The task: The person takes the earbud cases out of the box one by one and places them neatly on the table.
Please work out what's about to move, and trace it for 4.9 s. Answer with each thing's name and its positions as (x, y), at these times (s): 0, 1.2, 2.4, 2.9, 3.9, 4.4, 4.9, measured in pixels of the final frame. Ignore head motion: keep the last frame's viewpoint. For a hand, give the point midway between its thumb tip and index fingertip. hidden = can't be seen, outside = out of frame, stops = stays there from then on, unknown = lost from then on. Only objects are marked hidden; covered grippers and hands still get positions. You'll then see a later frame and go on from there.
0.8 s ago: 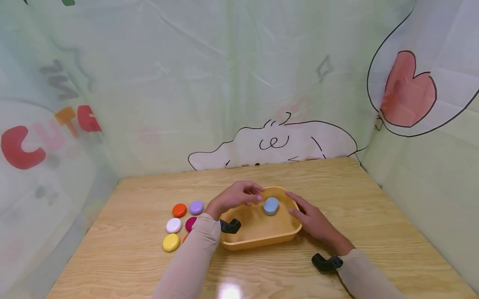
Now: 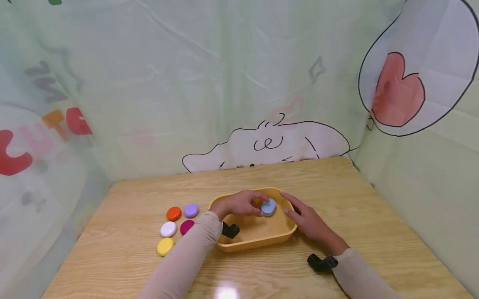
light blue round earbud case: (268, 207) (275, 217) (254, 205) (239, 202) (201, 199) (187, 198) (181, 195)
left hand: (277, 209) (288, 218) (268, 206) (253, 203) (216, 197) (203, 195) (196, 193)

